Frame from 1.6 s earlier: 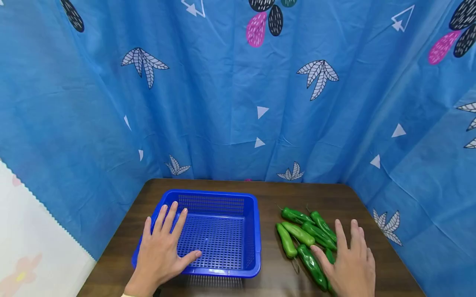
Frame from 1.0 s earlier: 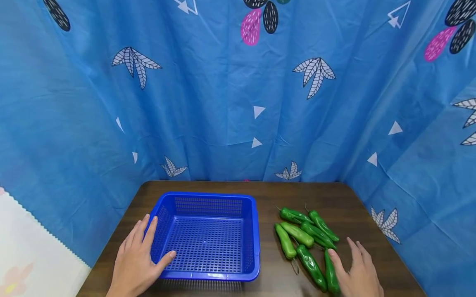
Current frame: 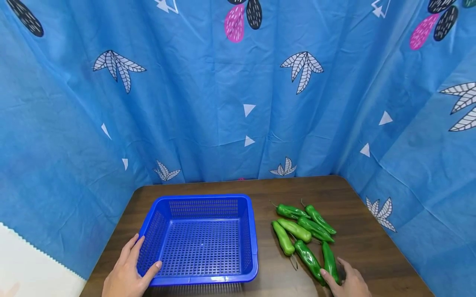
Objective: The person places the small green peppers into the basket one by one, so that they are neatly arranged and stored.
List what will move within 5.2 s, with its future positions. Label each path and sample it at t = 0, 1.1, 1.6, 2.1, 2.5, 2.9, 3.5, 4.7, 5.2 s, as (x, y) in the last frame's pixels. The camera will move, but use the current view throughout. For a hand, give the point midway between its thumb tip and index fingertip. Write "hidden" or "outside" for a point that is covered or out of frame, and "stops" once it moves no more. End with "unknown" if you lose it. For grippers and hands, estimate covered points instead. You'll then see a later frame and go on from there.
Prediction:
dark green pointed pepper: (330, 262) (330, 262) (333, 247) (334, 238) (316, 218) (292, 207) (253, 203) (192, 206) (182, 210)

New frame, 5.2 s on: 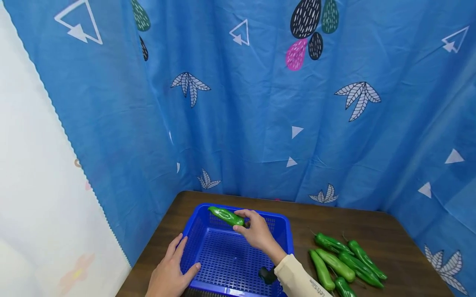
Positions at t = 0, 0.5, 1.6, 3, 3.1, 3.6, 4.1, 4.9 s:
dark green pointed pepper: (228, 217) (222, 221) (223, 232) (229, 232) stops
right hand: (233, 223) (227, 227) (229, 237) (239, 232) (240, 230) (256, 222) (283, 229) (349, 252)

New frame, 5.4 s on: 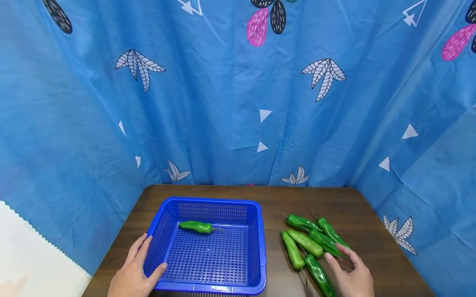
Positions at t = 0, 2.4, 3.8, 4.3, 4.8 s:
plump glossy dark green pepper: (319, 276) (319, 276) hidden (326, 268) (319, 251)

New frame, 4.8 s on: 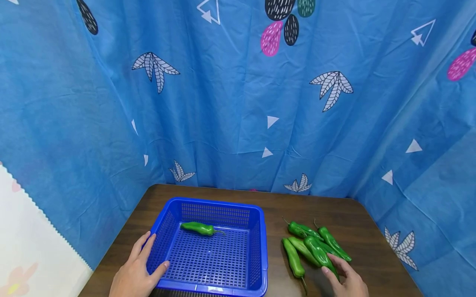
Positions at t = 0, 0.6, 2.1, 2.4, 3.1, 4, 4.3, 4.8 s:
plump glossy dark green pepper: (320, 255) (308, 241) (245, 207) (233, 203) (214, 202) (203, 214) (199, 223) (197, 228)
right hand: (327, 262) (314, 248) (250, 213) (238, 209) (218, 207) (205, 219) (202, 228) (200, 232)

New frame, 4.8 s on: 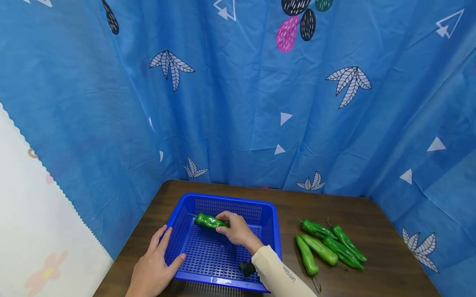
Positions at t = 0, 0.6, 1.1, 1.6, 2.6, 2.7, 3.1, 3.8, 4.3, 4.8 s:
plump glossy dark green pepper: (211, 223) (210, 229) (213, 233) stops
right hand: (214, 227) (212, 234) (214, 237) (215, 237) (217, 235) (217, 234) (217, 228) (227, 212) (245, 205) (265, 205)

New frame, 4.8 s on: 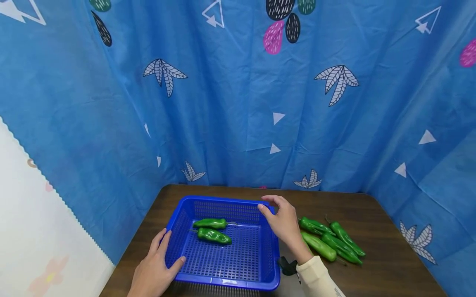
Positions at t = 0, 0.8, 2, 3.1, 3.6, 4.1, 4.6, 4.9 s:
right hand: (260, 204) (290, 218) (311, 256) (308, 259) stops

